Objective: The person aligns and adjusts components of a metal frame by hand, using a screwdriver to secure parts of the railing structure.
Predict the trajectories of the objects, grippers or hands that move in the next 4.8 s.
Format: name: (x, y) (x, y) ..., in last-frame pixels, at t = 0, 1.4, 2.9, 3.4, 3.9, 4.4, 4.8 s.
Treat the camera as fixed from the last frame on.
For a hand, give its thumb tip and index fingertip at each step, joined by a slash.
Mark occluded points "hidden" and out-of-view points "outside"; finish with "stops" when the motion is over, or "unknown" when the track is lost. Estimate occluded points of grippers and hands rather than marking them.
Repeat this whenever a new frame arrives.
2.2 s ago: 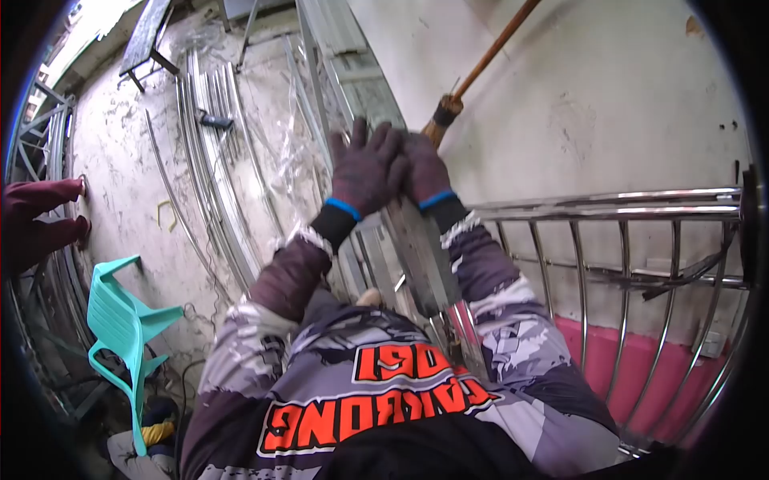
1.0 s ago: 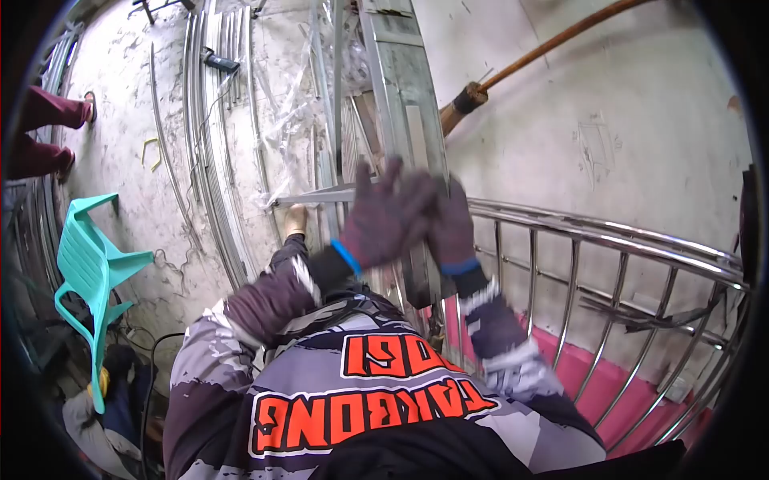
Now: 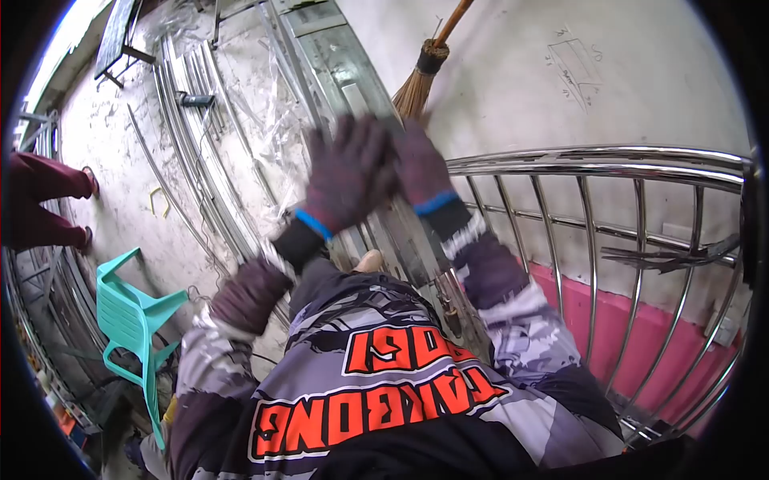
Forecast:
dark sandpaper sheet: (390, 134) (399, 158) (352, 88) (355, 105) (349, 86) (407, 195) (369, 111)
left hand: (385, 172)/(379, 125) (385, 214)/(388, 169) (350, 124)/(344, 96) (356, 138)/(351, 113) (345, 120)/(342, 91) (395, 239)/(397, 205) (364, 151)/(360, 116)
right hand: (385, 153)/(382, 126) (392, 177)/(387, 156) (351, 101)/(344, 82) (360, 118)/(350, 96) (352, 101)/(343, 84) (406, 214)/(399, 187) (367, 124)/(367, 111)

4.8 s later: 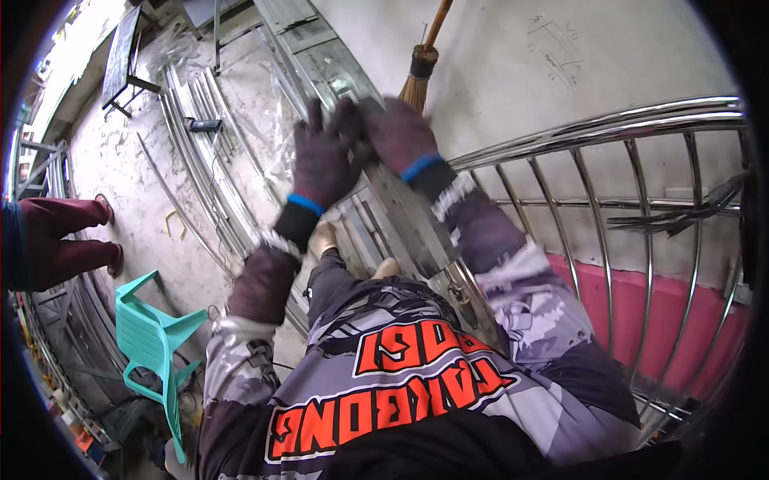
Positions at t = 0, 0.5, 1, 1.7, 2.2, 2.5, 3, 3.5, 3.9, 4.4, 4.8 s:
dark sandpaper sheet: (367, 114) (377, 139) (372, 125) (412, 190) (400, 154) (412, 185) (420, 208) (346, 90) (407, 183) (417, 190) (353, 92)
left hand: (366, 151)/(359, 119) (384, 175)/(380, 140) (374, 157)/(370, 128) (412, 231)/(411, 193) (397, 195)/(398, 159) (401, 219)/(405, 190) (412, 250)/(416, 220) (344, 125)/(342, 97) (399, 225)/(403, 193) (405, 234)/(409, 205) (352, 124)/(350, 102)
right hand: (365, 126)/(365, 114) (390, 149)/(381, 117) (379, 136)/(389, 100) (415, 201)/(419, 162) (401, 167)/(407, 132) (413, 198)/(420, 161) (422, 231)/(415, 206) (347, 105)/(342, 90) (410, 204)/(400, 181) (422, 211)/(410, 187) (364, 111)/(356, 93)

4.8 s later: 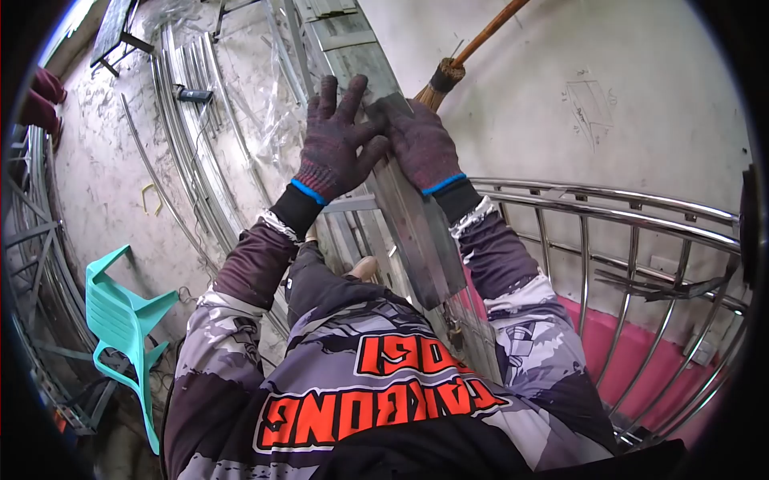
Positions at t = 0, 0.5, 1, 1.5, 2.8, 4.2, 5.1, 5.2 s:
dark sandpaper sheet: (386, 112) (405, 164) (428, 217) (413, 176) (408, 160) (422, 196) (431, 214) (405, 158)
left hand: (379, 147)/(382, 123) (392, 201)/(398, 174) (408, 247)/(418, 220) (400, 217)/(410, 185) (397, 204)/(407, 169) (406, 244)/(419, 207) (408, 252)/(419, 220) (389, 196)/(396, 167)
right hand: (394, 135)/(388, 112) (409, 184)/(402, 157) (426, 228)/(420, 203) (416, 198)/(412, 168) (412, 181)/(411, 154) (425, 215)/(420, 189) (428, 230)/(424, 204) (408, 174)/(402, 151)

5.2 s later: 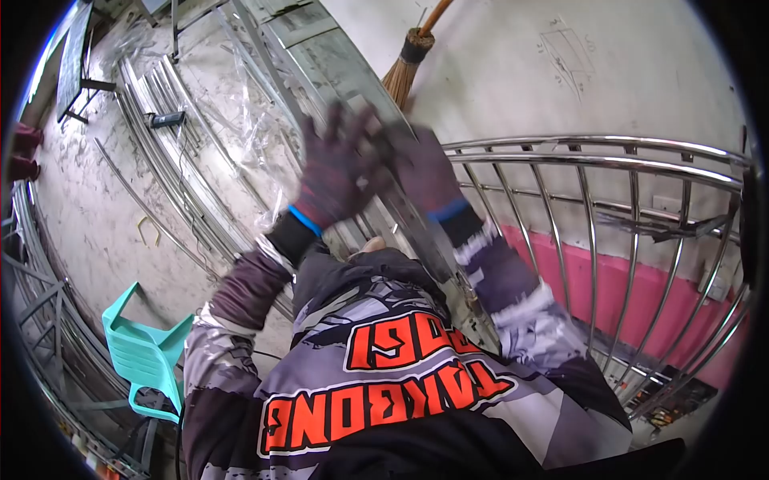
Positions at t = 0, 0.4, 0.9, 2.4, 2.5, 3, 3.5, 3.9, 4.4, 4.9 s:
dark sandpaper sheet: (390, 138) (433, 195) (363, 97) (411, 160) (435, 203) (365, 92) (441, 223) (428, 220) (368, 270) hidden
left hand: (381, 179)/(382, 149) (419, 242)/(424, 207) (362, 137)/(364, 101) (400, 208)/(409, 170) (418, 248)/(430, 217) (352, 130)/(358, 101) (425, 236)/(428, 215) (420, 228)/(384, 188) (359, 275)/(352, 259) (465, 310)/(449, 290)
right hand: (397, 154)/(386, 132) (435, 214)/(424, 187) (371, 112)/(361, 90) (416, 179)/(408, 156) (439, 224)/(432, 199) (366, 112)/(361, 89) (460, 219)/(477, 185) (472, 304)/(476, 265) (463, 309)/(464, 276) (460, 306)/(458, 284)

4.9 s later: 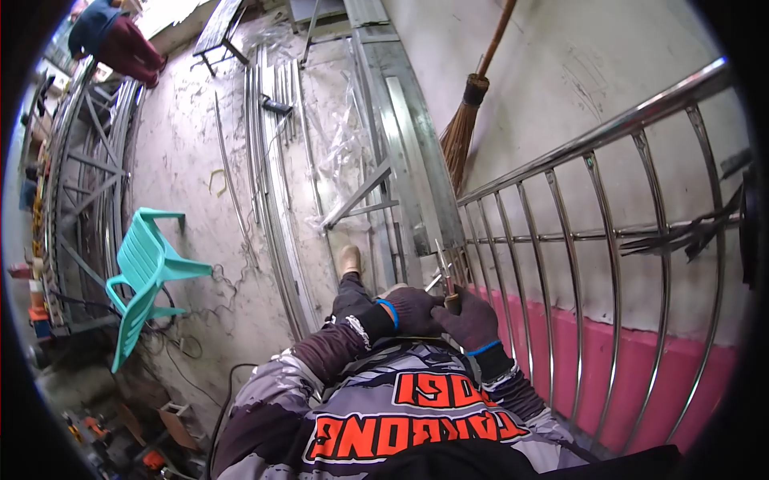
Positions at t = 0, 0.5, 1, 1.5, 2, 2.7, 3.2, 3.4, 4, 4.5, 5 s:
dark sandpaper sheet: hidden hidden hidden hidden hidden (343, 223) (418, 285) (417, 278) (395, 218) (408, 225) (420, 233)
flat metal strip: (416, 162) (416, 162) (416, 162) (418, 170) (435, 173) (414, 152) (406, 186) (408, 185) (412, 213) (414, 211) (414, 169)
locking pliers: (448, 282) (449, 283) (456, 295) (494, 296) (472, 264) (492, 269) (461, 294) (456, 291) (462, 298) stops
left hand: (443, 330)/(437, 309) (446, 334)/(436, 323) (415, 300)/(406, 301) (381, 118)/(414, 99) (381, 121)/(388, 115) (369, 203)/(367, 197) (412, 249)/(410, 249) (419, 244)/(413, 243) (407, 229)/(422, 203) (408, 253)/(433, 245) (411, 198)/(428, 190)
right hand: (434, 312)/(444, 293) (440, 311)/(451, 289) (456, 330)/(455, 305) (456, 330)/(467, 297) (425, 303)/(440, 280) (455, 308)/(468, 279) (460, 327)/(453, 295) (451, 322)/(445, 287) (454, 330)/(451, 298) (450, 329)/(459, 297) (445, 332)/(458, 300)

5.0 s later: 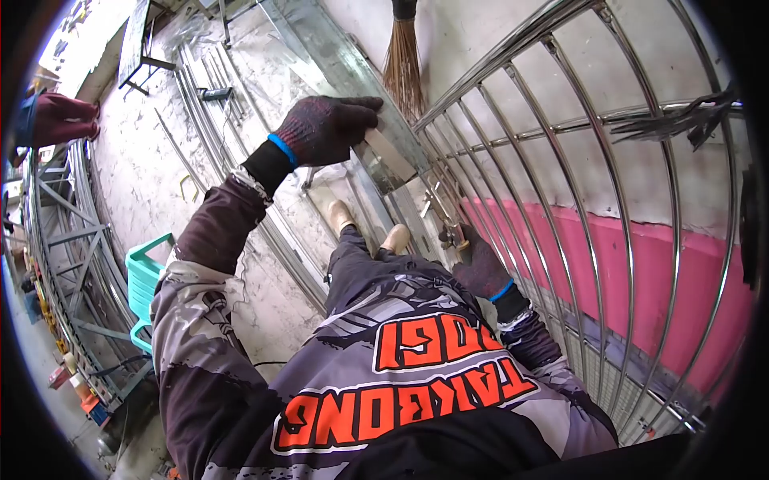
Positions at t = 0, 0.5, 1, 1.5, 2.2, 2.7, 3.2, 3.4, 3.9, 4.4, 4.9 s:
dark sandpaper sheet: (377, 170) hidden hidden hidden (381, 224) (373, 184) (378, 180) (378, 186) (350, 218) (412, 247) (393, 229)
flat metal strip: (348, 106) (338, 82) (345, 85) (354, 98) (358, 110) (350, 109) (345, 97) (345, 98) (356, 106) stops
locking pliers: (449, 228) (430, 218) (421, 216) (424, 214) (437, 226) (439, 209) (440, 192) (431, 182) (428, 180) (442, 189) (442, 189)
left hand: (355, 138)/(371, 123) (363, 132)/(375, 125) (369, 137)/(381, 127) (332, 128)/(335, 112) (390, 199)/(383, 166) (362, 172)/(356, 130) (371, 165)/(371, 124) (377, 169)/(371, 131) (332, 176)/(334, 179) (396, 219)/(386, 216) (390, 222)/(386, 196)
right hand: (440, 266)/(444, 228) (436, 253)/(428, 216) (429, 249)/(419, 208) (428, 244)/(427, 217) (435, 253)/(431, 231) (450, 245)/(435, 213) (460, 218)/(438, 188) (449, 208)/(433, 184) (447, 205)/(444, 192) (413, 259)/(411, 226) (415, 224)/(404, 198)

